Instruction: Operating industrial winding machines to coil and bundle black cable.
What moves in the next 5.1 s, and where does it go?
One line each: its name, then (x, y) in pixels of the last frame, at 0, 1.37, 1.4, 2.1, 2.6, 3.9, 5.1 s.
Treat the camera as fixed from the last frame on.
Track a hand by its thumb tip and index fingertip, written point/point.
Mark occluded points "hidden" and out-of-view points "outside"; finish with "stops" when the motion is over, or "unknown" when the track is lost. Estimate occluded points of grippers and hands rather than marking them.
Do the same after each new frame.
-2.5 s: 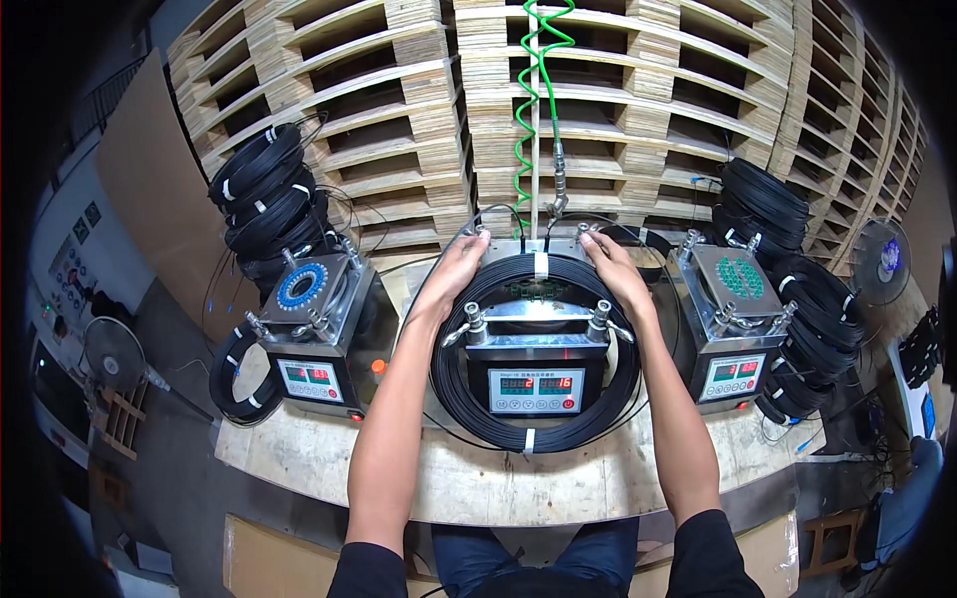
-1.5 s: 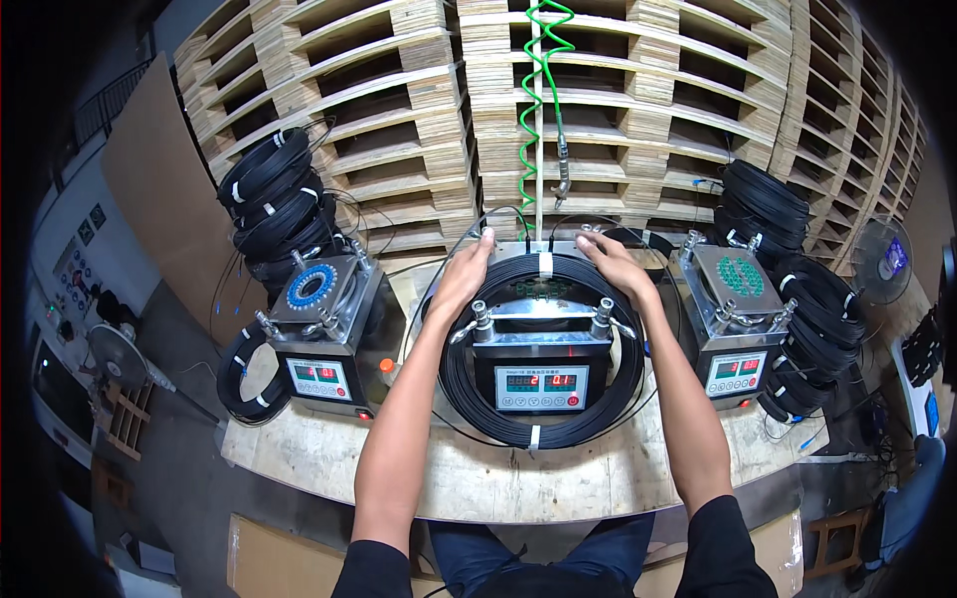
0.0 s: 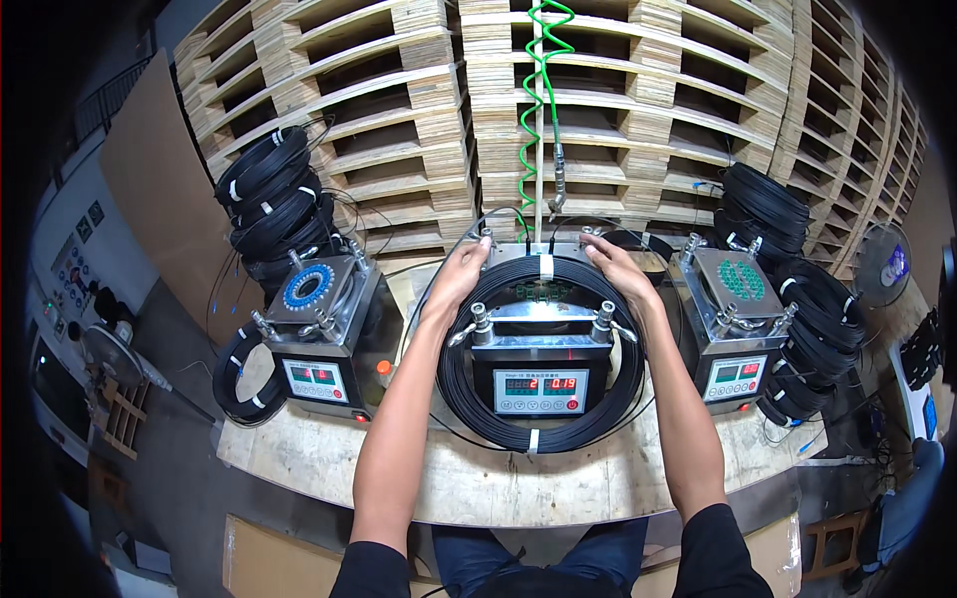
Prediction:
right hand: (586, 245)/(580, 237) (594, 238)/(582, 246) (594, 237)/(581, 245) (590, 238)/(581, 240) (597, 228)/(589, 241) (590, 236)/(591, 240) (591, 237)/(585, 230)

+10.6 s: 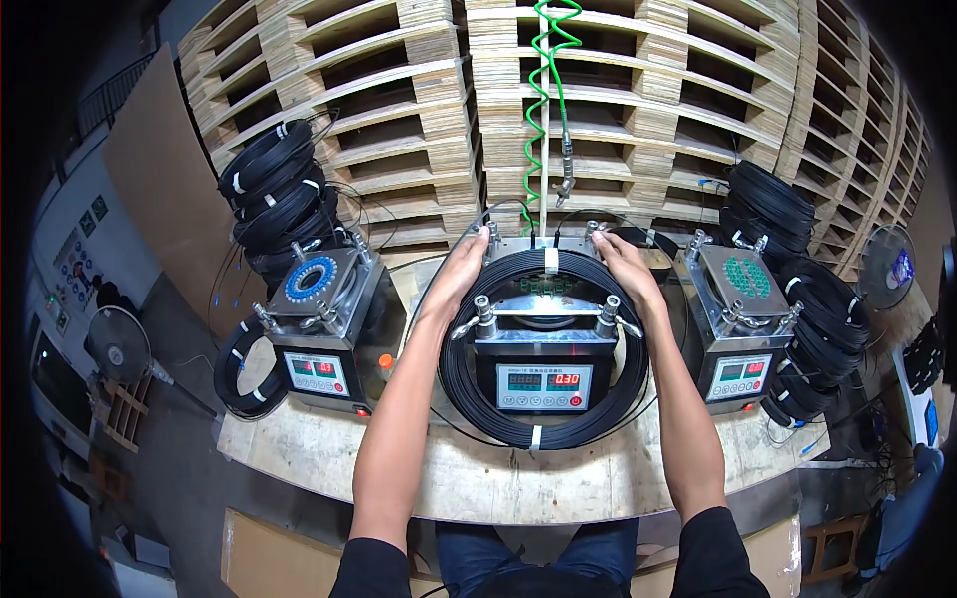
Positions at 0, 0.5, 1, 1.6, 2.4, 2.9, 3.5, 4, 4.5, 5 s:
left hand: (485, 227)/(492, 243) (491, 227)/(497, 241) (489, 228)/(492, 245) (493, 229)/(493, 245) (489, 235)/(493, 255) (489, 237)/(491, 260) (499, 239)/(496, 260) (494, 223)/(498, 231) (482, 217)/(495, 219) (500, 212)/(517, 227)
right hand: (593, 235)/(594, 236) (593, 232)/(596, 234) (593, 231)/(594, 231) (599, 231)/(598, 234) (603, 217)/(601, 217) (601, 220)/(600, 218) (582, 225)/(588, 221) (588, 221)/(594, 223) (592, 237)/(592, 230) (597, 240)/(599, 231)

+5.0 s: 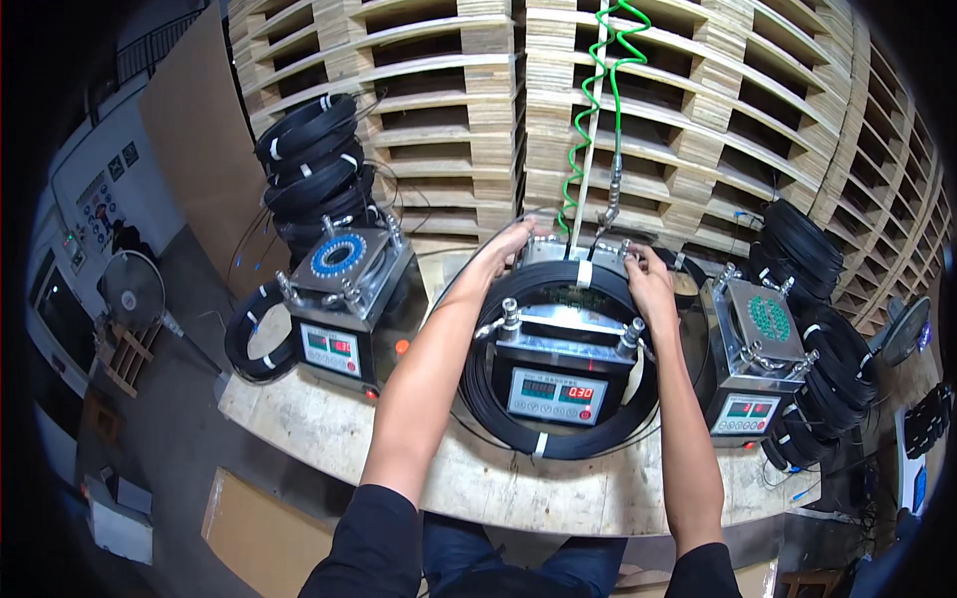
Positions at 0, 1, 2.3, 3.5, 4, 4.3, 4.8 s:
left hand: (533, 215)/(548, 231) (506, 340)/(495, 335) (518, 322)/(496, 279) (520, 323)/(493, 278) (569, 248)/(585, 241) (548, 255)/(546, 252) (545, 250)/(552, 248)
right hand: (626, 257)/(629, 248) (649, 283)/(650, 275) (607, 355)/(617, 355) (592, 258)/(585, 257) (595, 266)/(605, 258) (597, 268)/(603, 259) (594, 266)/(592, 256)

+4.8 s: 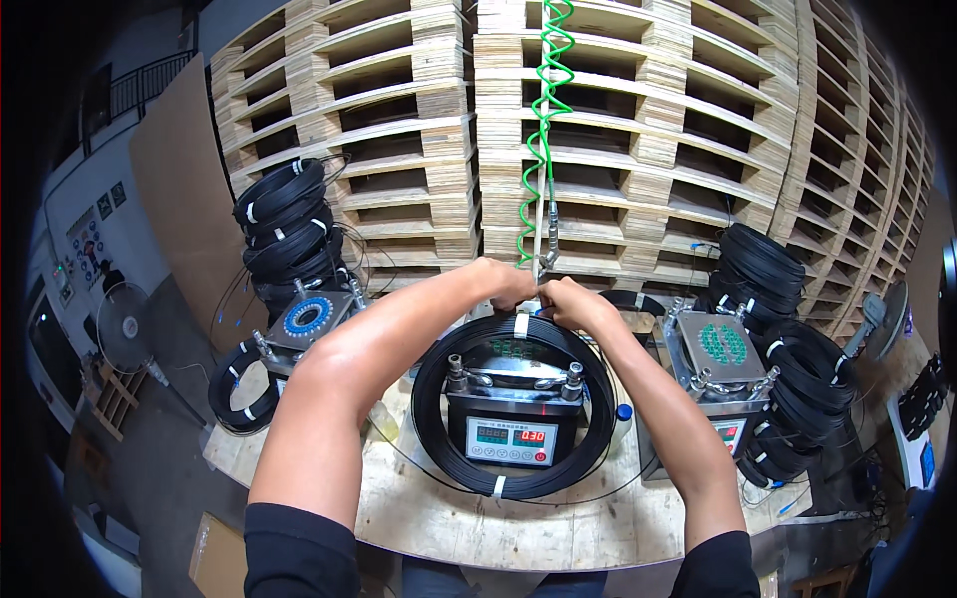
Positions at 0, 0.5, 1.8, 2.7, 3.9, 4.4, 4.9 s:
coil of black cable with white tape: (513, 405) (513, 405) (513, 405) (515, 405) (497, 550) stops
left hand: (506, 305)/(513, 303) (519, 263)/(522, 252) (442, 338)/(451, 317) (425, 370)/(434, 344) (427, 502)/(430, 489) (439, 514)/(432, 499) (446, 505)/(434, 494)
right hand: (550, 316)/(549, 307) (562, 287)/(558, 282) (615, 344)/(603, 329) (598, 362)/(597, 342) (569, 505)/(571, 497) (561, 513)/(570, 512) (563, 502)/(572, 501)

